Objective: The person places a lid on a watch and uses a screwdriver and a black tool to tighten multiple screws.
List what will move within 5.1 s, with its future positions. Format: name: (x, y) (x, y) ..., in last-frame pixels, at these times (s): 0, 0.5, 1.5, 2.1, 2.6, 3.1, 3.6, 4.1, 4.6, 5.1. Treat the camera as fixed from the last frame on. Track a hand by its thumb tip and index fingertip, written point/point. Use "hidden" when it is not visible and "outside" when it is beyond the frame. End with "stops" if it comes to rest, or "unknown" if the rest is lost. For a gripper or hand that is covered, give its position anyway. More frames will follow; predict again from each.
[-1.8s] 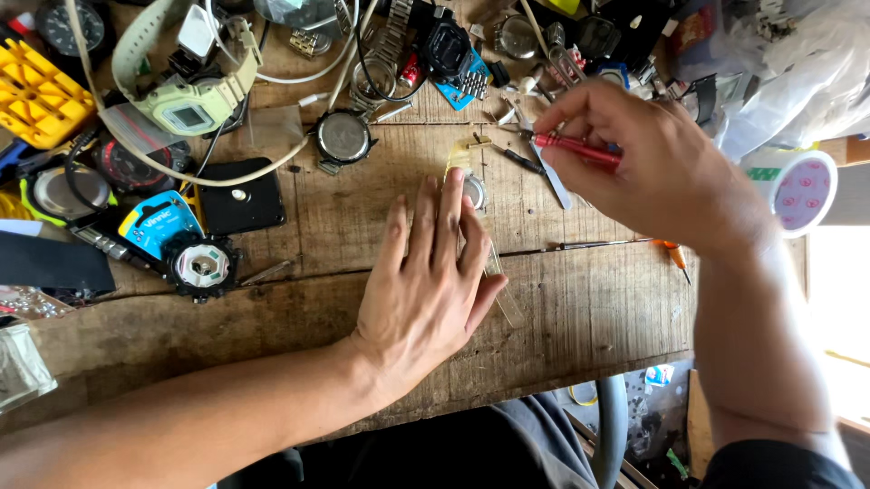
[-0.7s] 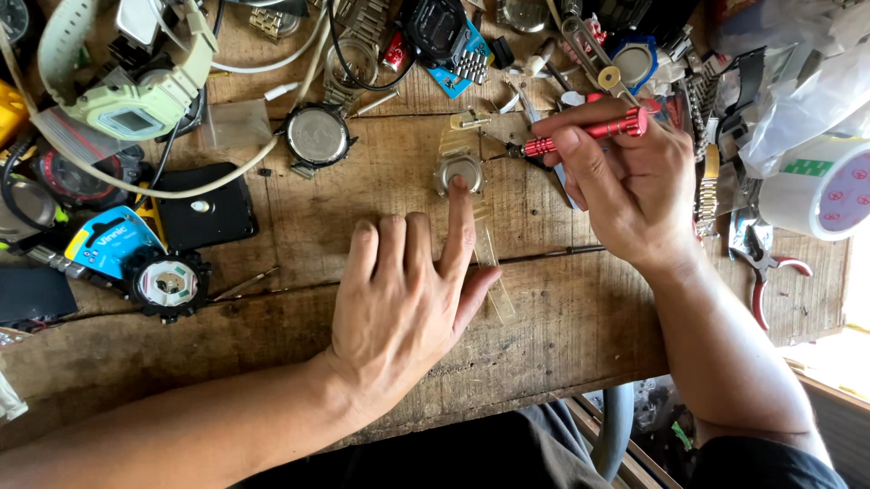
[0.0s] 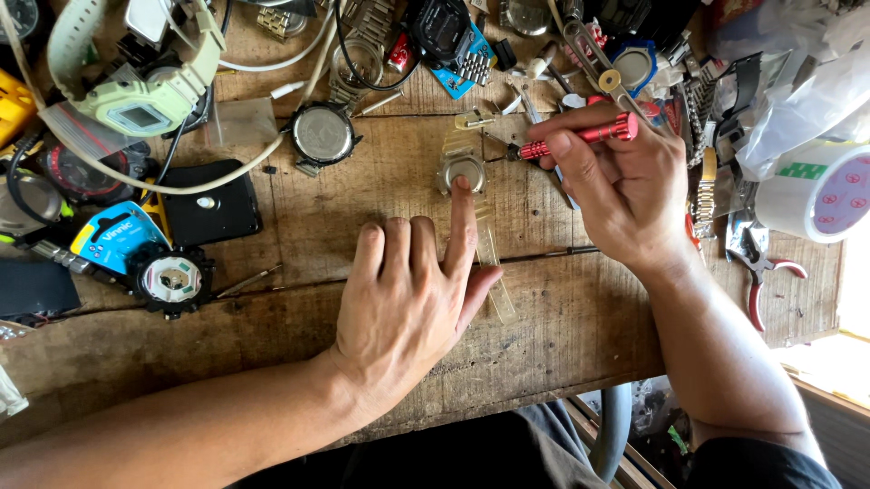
red precision screwdriver: (571, 139) (573, 139) (534, 168) (518, 168) (540, 162) (549, 194) (529, 271) (544, 292) (578, 188) (545, 187)
watch with clear strap and steel back: (462, 174) (461, 174) (461, 173) (460, 171) (462, 174) (475, 187) (437, 198) (462, 194) stops
left hand: (504, 265)/(462, 179) (503, 265)/(461, 180) (499, 264)/(461, 176) (501, 265)/(460, 176) (504, 268)/(464, 179) (493, 272)/(463, 185) (457, 267)/(447, 197) (485, 231)/(467, 200) (500, 236)/(472, 188) (500, 236)/(464, 198)
right hand: (557, 134)/(540, 128) (562, 132)/(544, 131) (507, 169)/(509, 161) (499, 182)/(512, 153) (517, 173)/(513, 153) (514, 164)/(511, 138) (481, 278)/(495, 244) (497, 307)/(498, 274) (534, 176)/(533, 157) (513, 169)/(501, 156)

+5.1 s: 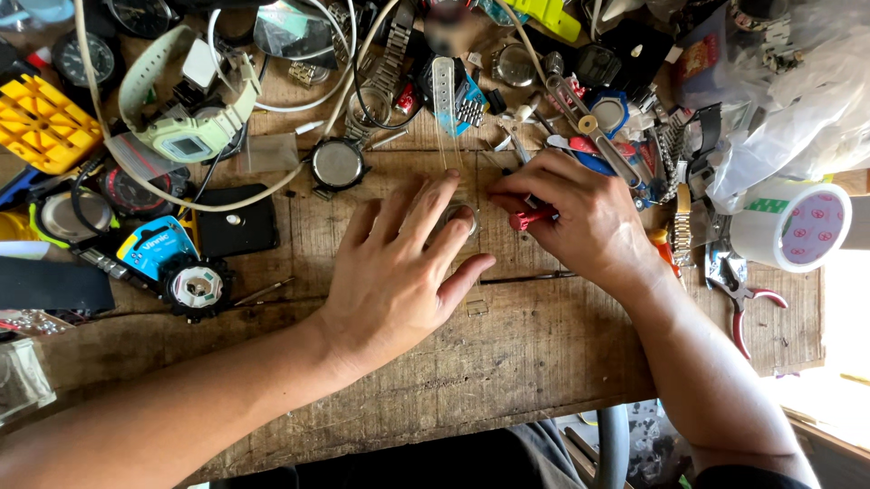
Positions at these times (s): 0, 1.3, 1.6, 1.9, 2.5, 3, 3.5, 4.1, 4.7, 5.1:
red precision screwdriver: (531, 216) (495, 228) (493, 231) (495, 233) (503, 230) (506, 228) (560, 171) (528, 189) (521, 198) (513, 195)
right hand: (504, 200)/(493, 188) (480, 210)/(470, 191) (478, 210)/(464, 194) (470, 217)/(464, 194) (474, 220)/(468, 200) (478, 217)/(471, 197) (560, 184)/(547, 172) (531, 196)/(531, 179) (508, 200)/(520, 182) (478, 196)/(515, 189)

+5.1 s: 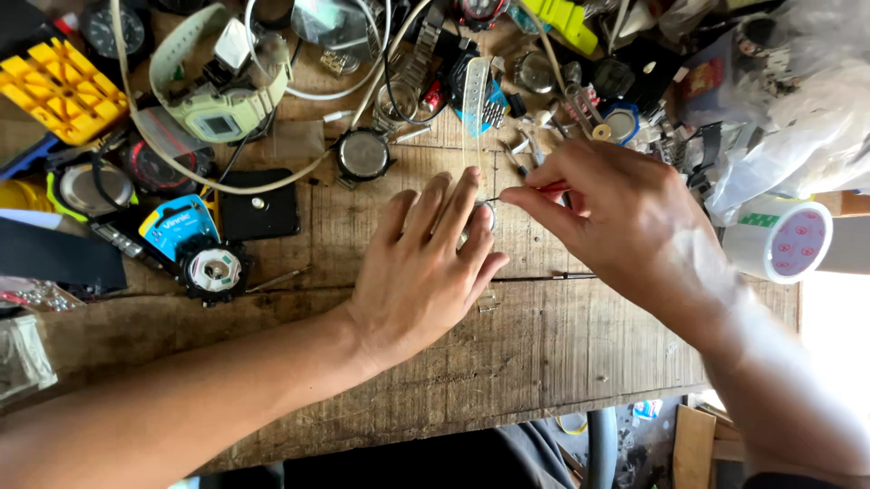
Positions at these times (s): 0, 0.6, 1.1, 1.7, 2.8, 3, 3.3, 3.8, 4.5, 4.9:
red precision screwdriver: (546, 192) (517, 190) (527, 182) (524, 176) (525, 182) (530, 179) (523, 184) (521, 184) (524, 184) (533, 187)
right hand: (511, 191)/(548, 185) (522, 191)/(506, 184) (496, 201)/(555, 200) (494, 191)/(544, 196) (506, 199)/(544, 192) (497, 195)/(547, 193) (498, 200)/(534, 193) (500, 199)/(541, 193) (513, 198)/(531, 186) (521, 200)/(513, 165)

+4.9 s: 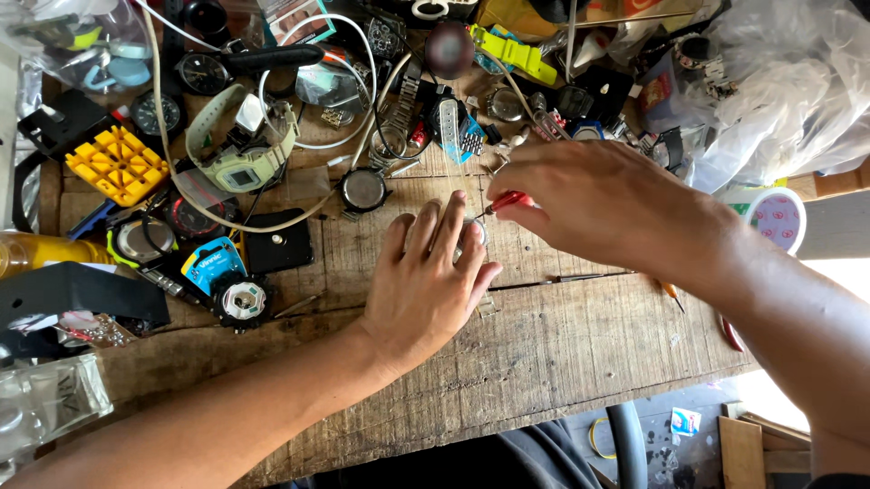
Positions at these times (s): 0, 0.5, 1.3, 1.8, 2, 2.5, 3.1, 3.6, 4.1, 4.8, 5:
red precision screwdriver: (510, 201) (523, 147) (503, 155) (502, 177) (503, 176) (498, 190) (499, 193) (500, 195) (519, 180) (515, 196) (511, 201)
watch with clear strap and steel back: (472, 234) (469, 231) (466, 218) (466, 219) (466, 219) (465, 221) (471, 218) stops
left hand: (498, 264)/(472, 220) (505, 259)/(472, 223) (502, 248)/(472, 221) (500, 249)/(471, 221) (499, 249)/(470, 225) (493, 252)/(469, 219) (488, 239)/(480, 212) (490, 237)/(488, 220) (506, 248)/(502, 228) (500, 246)/(490, 238) (496, 251)/(486, 248)
right hand: (500, 213)/(491, 185) (517, 182)/(511, 169) (501, 196)/(499, 183) (495, 227)/(500, 204) (498, 226)/(502, 203) (503, 234)/(500, 219) (503, 234)/(498, 224) (503, 234)/(499, 223) (507, 243)/(515, 218) (507, 248)/(504, 230) (507, 244)/(503, 232)

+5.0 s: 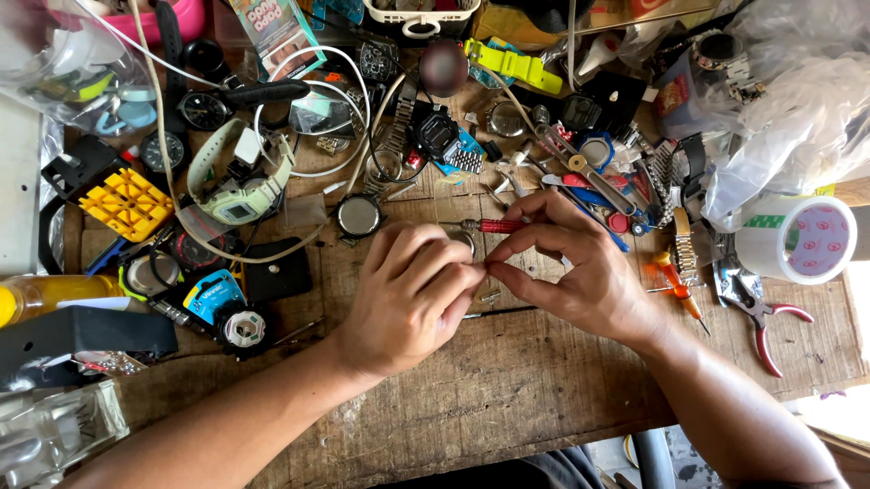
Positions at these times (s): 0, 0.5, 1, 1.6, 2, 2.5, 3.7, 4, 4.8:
red precision screwdriver: (500, 225) (499, 229) (495, 218) (490, 211) (496, 217) (492, 221) (489, 216) (537, 210) (545, 235)
left hand: (485, 279)/(472, 277) (484, 273)/(476, 275) (481, 268)/(478, 262) (497, 282)/(458, 221) (498, 285)/(455, 254) (495, 284)/(452, 263) (492, 282)/(462, 257) (492, 279)/(462, 258) (492, 285)/(465, 247)
right hand: (497, 271)/(492, 258) (495, 275)/(493, 261) (492, 266)/(494, 253) (483, 249)/(486, 238) (480, 261)/(480, 248) (480, 259)/(479, 250) (486, 253)/(476, 240) (530, 226)/(539, 186) (562, 220)/(557, 220)

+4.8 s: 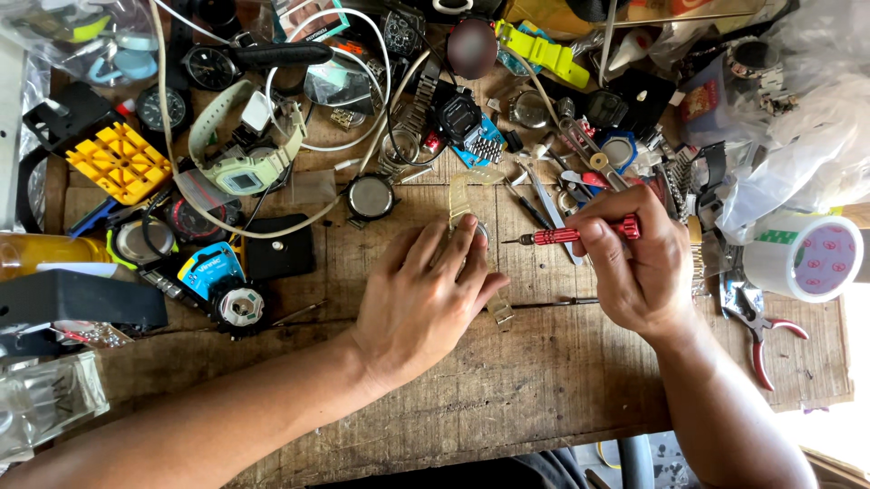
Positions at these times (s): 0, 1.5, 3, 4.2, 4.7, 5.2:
red precision screwdriver: (571, 234) (541, 237) (509, 245) stops
right hand: (592, 219)/(584, 219) (545, 229)/(553, 222) (491, 261)/(540, 251) (501, 258)/(519, 257) (487, 257)/(534, 254) (508, 266)/(505, 236)

